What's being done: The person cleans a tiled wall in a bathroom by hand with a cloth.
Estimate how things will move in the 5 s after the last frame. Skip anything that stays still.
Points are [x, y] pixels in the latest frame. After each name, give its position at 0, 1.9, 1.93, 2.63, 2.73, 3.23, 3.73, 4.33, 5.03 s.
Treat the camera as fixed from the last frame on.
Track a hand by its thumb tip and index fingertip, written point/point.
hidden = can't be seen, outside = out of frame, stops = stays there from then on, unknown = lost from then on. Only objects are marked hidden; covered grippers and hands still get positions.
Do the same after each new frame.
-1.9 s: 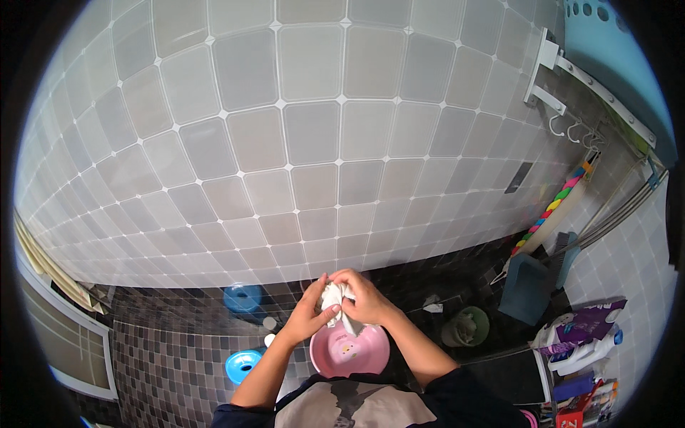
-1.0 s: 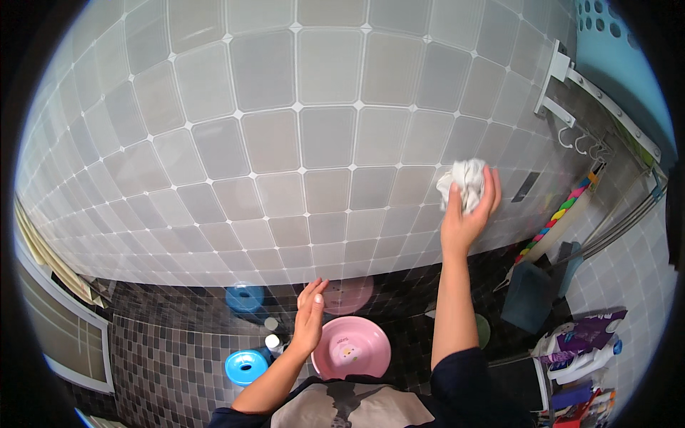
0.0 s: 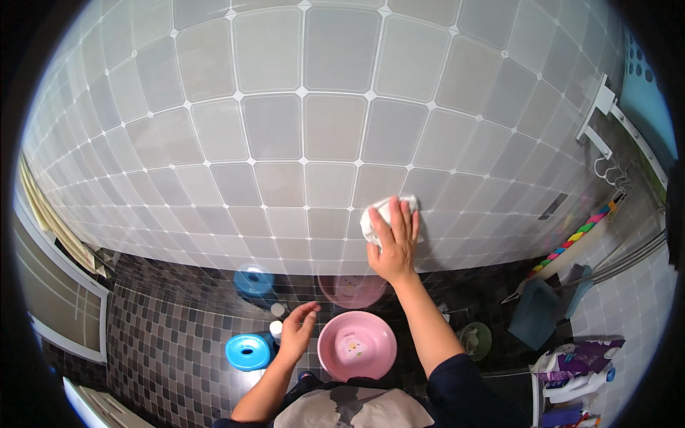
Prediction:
white cleaning cloth: [389, 219] [315, 252] [320, 255] [315, 253] [331, 258] [316, 241] [356, 239] [381, 259] [391, 215]
left hand: [313, 313]/[314, 304] [290, 322]/[292, 315] [291, 322]/[292, 315] [287, 321]/[288, 313] [287, 320]/[288, 312] [296, 319]/[298, 312] [298, 318]/[300, 310] [304, 317]/[307, 309] [358, 224]/[359, 238]
right hand: [373, 237]/[367, 212] [317, 270]/[307, 260] [318, 272]/[309, 262] [316, 271]/[306, 261] [328, 273]/[318, 263] [315, 261]/[306, 249] [354, 255]/[348, 248] [373, 272]/[368, 265] [386, 233]/[383, 218]

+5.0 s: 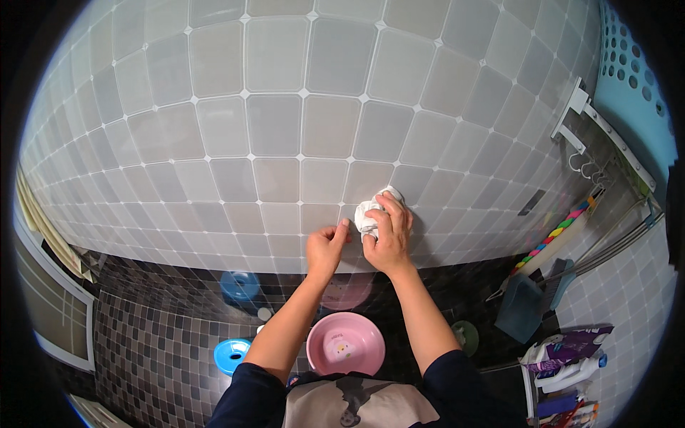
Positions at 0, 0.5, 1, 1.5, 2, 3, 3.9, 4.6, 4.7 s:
white cleaning cloth: [378, 212] [378, 213] [378, 215] [383, 216] [313, 238] [335, 236] [390, 218] [508, 164] [489, 161]
left hand: [345, 222]/[346, 236] [345, 223]/[346, 234] [345, 223]/[347, 231] [344, 230]/[344, 239] [297, 294]/[302, 294] [268, 304]/[273, 305] [286, 257]/[288, 251] [338, 180]/[338, 147] [352, 187]/[347, 151]

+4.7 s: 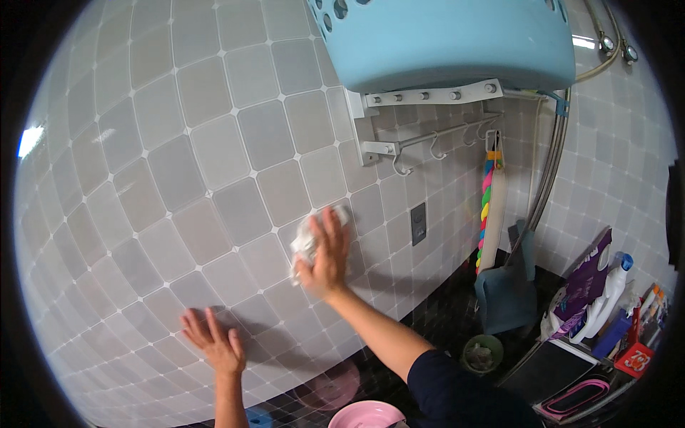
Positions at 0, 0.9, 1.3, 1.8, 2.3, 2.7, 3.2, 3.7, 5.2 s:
white cleaning cloth: [317, 241] [258, 119] [345, 206] [378, 280] [381, 280] [257, 356] [216, 302] [328, 293] [306, 265]
left hand: [229, 331]/[205, 309] [269, 132]/[251, 92] [352, 223]/[347, 189] [372, 292]/[379, 272] [379, 295]/[385, 273] [268, 366]/[250, 349] [230, 310]/[196, 294] [334, 307]/[331, 283] [332, 281]/[326, 248]
right hand: [300, 257]/[315, 217] [381, 338]/[376, 335] [403, 346]/[398, 341] [444, 357]/[438, 355] [448, 354]/[442, 353] [388, 366]/[384, 365] [370, 379]/[366, 376] [406, 386]/[403, 382] [406, 393]/[405, 388]

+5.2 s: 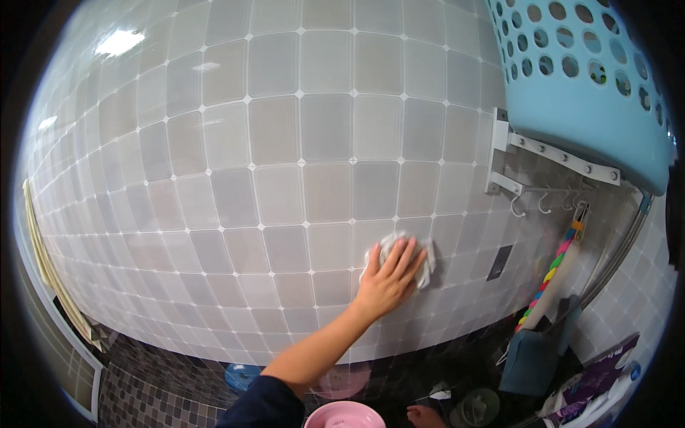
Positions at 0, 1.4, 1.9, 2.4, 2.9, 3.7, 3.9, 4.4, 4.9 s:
white cleaning cloth: [399, 261] [218, 281] [186, 208] [210, 310] [172, 289] [116, 275] [102, 277] [114, 289] [204, 318]
left hand: [413, 284]/[426, 253] [235, 297]/[223, 270] [210, 228]/[190, 191] [222, 324]/[217, 303] [192, 299]/[168, 279] [125, 283]/[112, 268] [110, 282]/[98, 272] [126, 294]/[107, 280] [222, 332]/[209, 310]
right hand: [409, 413]/[410, 408] [310, 367]/[312, 356] [302, 403]/[300, 397] [319, 427]/[318, 421] outside outside/[207, 427] [202, 425]/[205, 422] [204, 406]/[205, 401] [211, 366]/[208, 346]

